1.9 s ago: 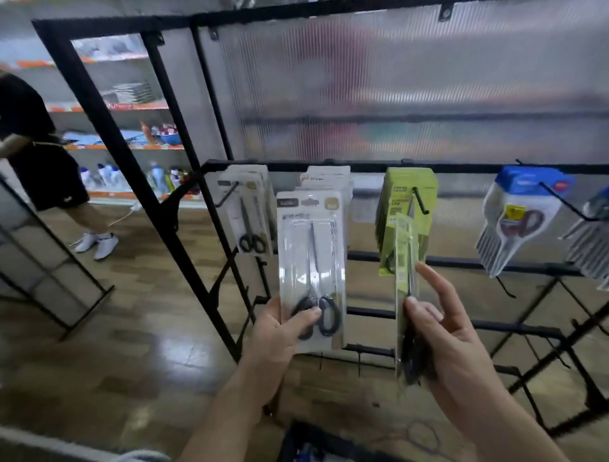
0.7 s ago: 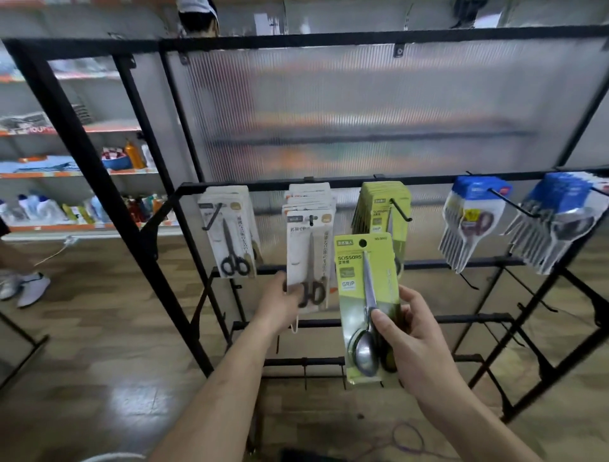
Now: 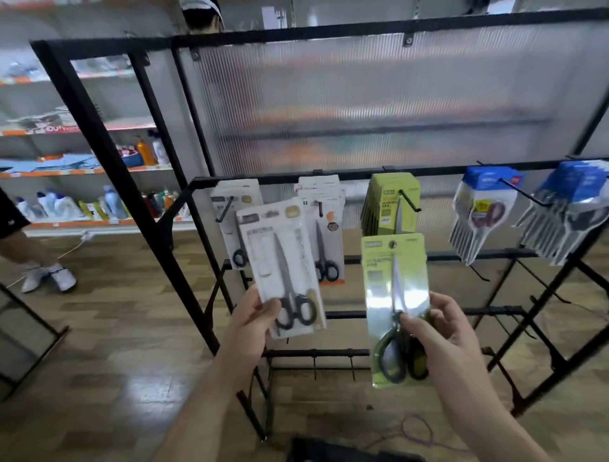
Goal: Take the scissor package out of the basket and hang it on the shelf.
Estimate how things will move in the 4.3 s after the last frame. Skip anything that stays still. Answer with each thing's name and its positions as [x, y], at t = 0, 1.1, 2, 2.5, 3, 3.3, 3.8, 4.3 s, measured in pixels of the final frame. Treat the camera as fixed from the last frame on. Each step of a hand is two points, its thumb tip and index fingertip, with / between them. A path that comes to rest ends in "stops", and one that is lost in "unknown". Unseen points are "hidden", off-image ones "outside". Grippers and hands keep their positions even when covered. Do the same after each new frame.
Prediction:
white-carded scissors package: [283, 269] [244, 248] [237, 234] stops
green-carded scissors package: [397, 308] [323, 311] [422, 265] [404, 237] [398, 233] stops
left hand: [275, 301]/[287, 284] [236, 255]/[235, 258] [344, 274]/[339, 262] [362, 279]/[358, 257] [349, 277]/[346, 256] [351, 287]/[349, 265] [444, 407]/[427, 359] outside/[393, 457]
right hand: [399, 315]/[404, 300] [324, 318]/[327, 304] [428, 261]/[435, 253] [409, 238]/[415, 230] [395, 262]/[408, 238] [389, 293]/[400, 272] [507, 434]/[507, 381] outside

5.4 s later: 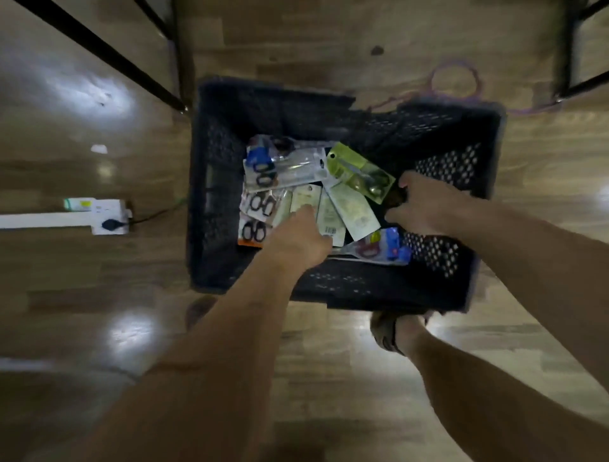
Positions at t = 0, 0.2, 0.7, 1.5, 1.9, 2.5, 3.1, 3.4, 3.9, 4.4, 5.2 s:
green-carded scissors package: [360, 172] [360, 172] [354, 192] hidden hidden hidden hidden hidden hidden hidden hidden
green-carded scissors package: [352, 210] [352, 210] [344, 219] hidden hidden hidden hidden hidden hidden hidden hidden
left hand: [328, 234]/[311, 215] [331, 227]/[317, 211] [344, 206]/[327, 195] unknown
right hand: [384, 213]/[399, 184] [361, 197]/[377, 174] [344, 204]/[360, 203] unknown

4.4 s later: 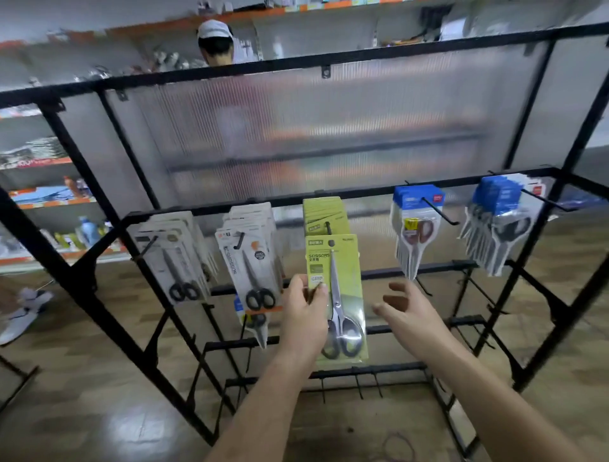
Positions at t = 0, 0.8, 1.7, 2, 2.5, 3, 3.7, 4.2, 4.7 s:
green-carded scissors package: [336, 298] [329, 258] [325, 268] stops
green-carded scissors package: hidden hidden outside outside outside outside outside outside [346, 409]
green-carded scissors package: outside outside outside outside outside outside outside outside [328, 425]
left hand: [323, 282]/[327, 283] [318, 252]/[320, 259] [226, 434]/[221, 376] outside/[224, 424] outside/[270, 426] outside outside outside [329, 406]/[343, 415]
right hand: [373, 302]/[387, 282] [419, 324]/[410, 292] [294, 435]/[305, 356] outside/[298, 420] outside/[335, 426] outside outside outside [337, 413]/[342, 420]

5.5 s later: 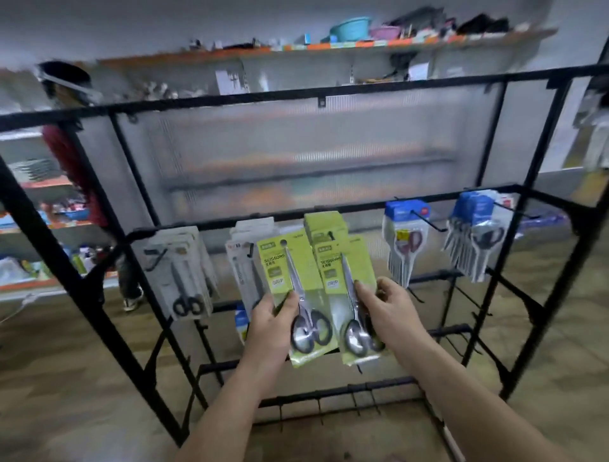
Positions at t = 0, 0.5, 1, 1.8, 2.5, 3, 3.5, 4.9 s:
green-carded scissors package: [349, 300] [344, 280] [336, 270] hidden hidden hidden hidden hidden
green-carded scissors package: [297, 297] [288, 313] [302, 317] [342, 287] [341, 271] stops
left hand: [295, 287]/[293, 289] [284, 310]/[293, 309] [294, 313]/[302, 303] [344, 283]/[344, 282] [357, 264]/[353, 250] [299, 359]/[290, 328] [224, 423]/[216, 379] outside
right hand: [356, 283]/[358, 298] [349, 265]/[349, 277] [334, 267]/[338, 280] [387, 297]/[393, 266] [407, 315]/[410, 285] [344, 360]/[345, 323] [286, 427]/[295, 371] outside

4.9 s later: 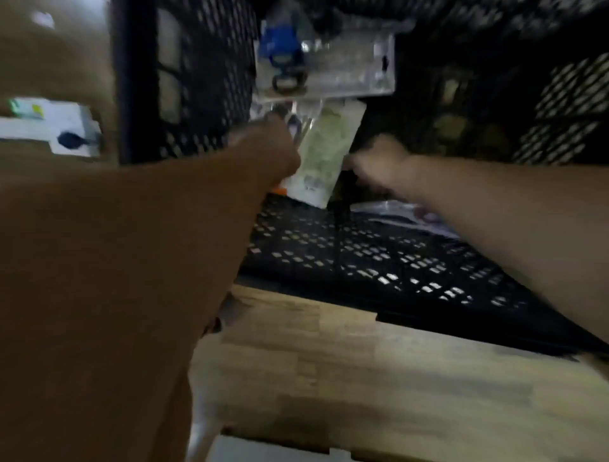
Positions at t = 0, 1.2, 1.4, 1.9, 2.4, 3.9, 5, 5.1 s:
green-carded scissors package: [324, 152] [382, 147] [401, 157] hidden hidden hidden hidden hidden
left hand: [292, 152]/[276, 134] [332, 150]/[310, 127] [325, 143]/[315, 138] unknown
right hand: [340, 163]/[351, 168] [384, 136]/[368, 146] [403, 147]/[374, 149] unknown

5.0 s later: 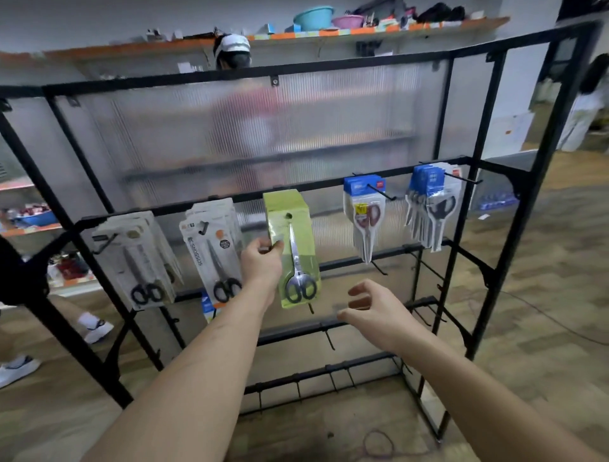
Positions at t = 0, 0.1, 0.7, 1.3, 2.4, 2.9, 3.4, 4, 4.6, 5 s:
white-carded scissors package: hidden hidden hidden outside outside outside outside [262, 407] [248, 280] [231, 268]
white-carded scissors package: outside outside outside outside outside outside outside [333, 373] [351, 306] [330, 300]
left hand: [280, 240]/[277, 246] [281, 236]/[278, 248] [258, 356]/[258, 345] outside outside outside outside [260, 426]/[260, 420] [234, 308]/[244, 309] [211, 296]/[225, 290]
right hand: [337, 310]/[346, 290] [333, 315]/[340, 294] [294, 377]/[300, 363] outside outside outside outside [333, 362]/[332, 358] [339, 292]/[329, 292] [312, 280]/[304, 281]

